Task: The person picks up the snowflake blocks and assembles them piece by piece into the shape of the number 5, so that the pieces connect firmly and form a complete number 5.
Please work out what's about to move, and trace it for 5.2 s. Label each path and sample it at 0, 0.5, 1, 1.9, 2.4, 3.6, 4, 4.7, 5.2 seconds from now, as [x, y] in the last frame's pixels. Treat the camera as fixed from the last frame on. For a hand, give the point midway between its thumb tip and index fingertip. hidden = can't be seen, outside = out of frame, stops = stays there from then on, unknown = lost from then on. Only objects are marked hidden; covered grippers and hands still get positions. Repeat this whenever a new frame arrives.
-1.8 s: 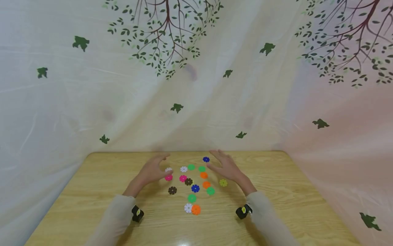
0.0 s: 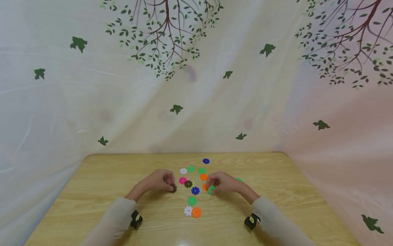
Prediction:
brown snowflake block: [174, 189] [176, 175] [184, 163] [188, 156] [188, 155] [190, 158] [190, 158] [187, 159] [184, 159]
green snowflake block: [211, 189] [209, 178] [203, 162] [195, 154] [193, 154] [194, 158] [194, 158] [192, 159] [188, 159]
left hand: [173, 187] [178, 175] [184, 162] [189, 154] [188, 153] [190, 157] [190, 157] [187, 158] [185, 158]
right hand: [210, 191] [207, 177] [202, 161] [197, 153] [195, 153] [197, 157] [196, 157] [194, 161] [203, 180]

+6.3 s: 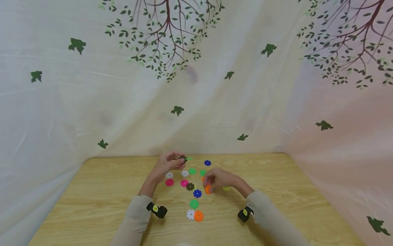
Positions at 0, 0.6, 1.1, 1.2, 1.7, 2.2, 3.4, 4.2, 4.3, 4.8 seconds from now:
orange snowflake block: [208, 189] [203, 162] [200, 156] [201, 156] [198, 158] [197, 159] [198, 160] [195, 160] [194, 160] [191, 158]
left hand: [184, 158] [186, 160] [186, 161] [186, 161] [187, 160] [188, 160] [190, 159] [194, 159] [195, 159] [190, 155]
right hand: [207, 189] [204, 160] [201, 154] [201, 154] [199, 157] [198, 157] [199, 158] [196, 157] stops

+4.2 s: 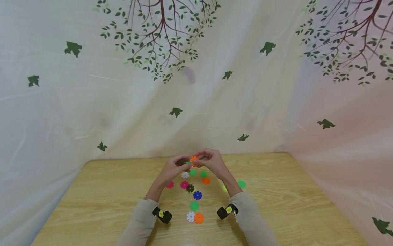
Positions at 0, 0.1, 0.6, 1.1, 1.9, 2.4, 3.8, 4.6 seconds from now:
orange snowflake block: [193, 161] [193, 161] [190, 159] [185, 157] [186, 158] [186, 158] stops
orange snowflake block: [199, 218] [199, 218] [199, 218] [199, 218] [196, 209] [196, 194] [195, 158] [195, 159]
left hand: [193, 161] [194, 160] [189, 156] [184, 155] [185, 155] [186, 156] [189, 159] [189, 159]
right hand: [195, 159] [195, 158] [194, 161] [194, 196] [193, 212] [194, 197] [197, 159] [196, 160]

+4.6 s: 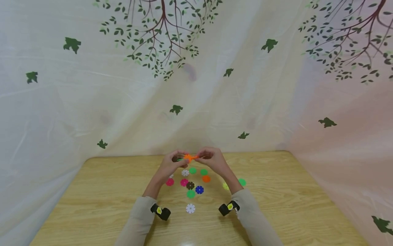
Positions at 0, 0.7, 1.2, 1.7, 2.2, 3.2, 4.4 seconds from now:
right hand: [196, 158] [196, 159] [195, 159] [194, 160] [194, 161] [193, 159] [191, 193]

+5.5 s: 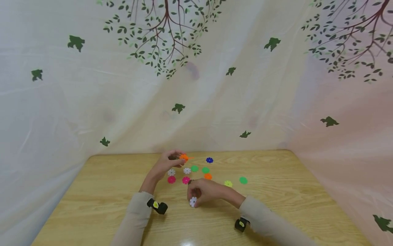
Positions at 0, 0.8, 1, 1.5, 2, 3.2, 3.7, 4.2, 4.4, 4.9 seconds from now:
brown snowflake block: [173, 157] [172, 158] [172, 157] [173, 157] [172, 158] hidden hidden hidden hidden [178, 170]
white snowflake block: [193, 202] [201, 164] [201, 158] [199, 154] [198, 154] [196, 156] [194, 155] stops
left hand: [186, 158] [186, 156] [186, 155] [188, 156] [187, 156] [190, 158] [188, 157] [188, 156] [189, 155] [193, 155]
right hand: [193, 203] [199, 164] [199, 158] [199, 153] [198, 153] [196, 155] [195, 153] [195, 152] stops

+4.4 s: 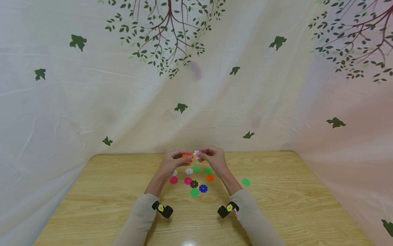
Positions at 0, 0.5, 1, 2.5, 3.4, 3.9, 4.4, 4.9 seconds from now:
brown snowflake block: hidden [180, 171] [178, 170] [173, 165] stops
green snowflake block: hidden hidden [183, 166] [177, 161] stops
orange snowflake block: [185, 156] [190, 164] [188, 162] [181, 157] stops
orange snowflake block: [192, 156] [193, 156] [192, 155] [185, 151] stops
white snowflake block: [196, 154] [198, 154] [195, 151] [187, 146] stops
yellow snowflake block: hidden hidden hidden [230, 185] [225, 183] [219, 180] [206, 171] [189, 164]
left hand: [191, 156] [196, 155] [192, 151] [184, 146] stops
right hand: [198, 152] [199, 150] [197, 148] [228, 184] [226, 184] [219, 180] [205, 171] [190, 164]

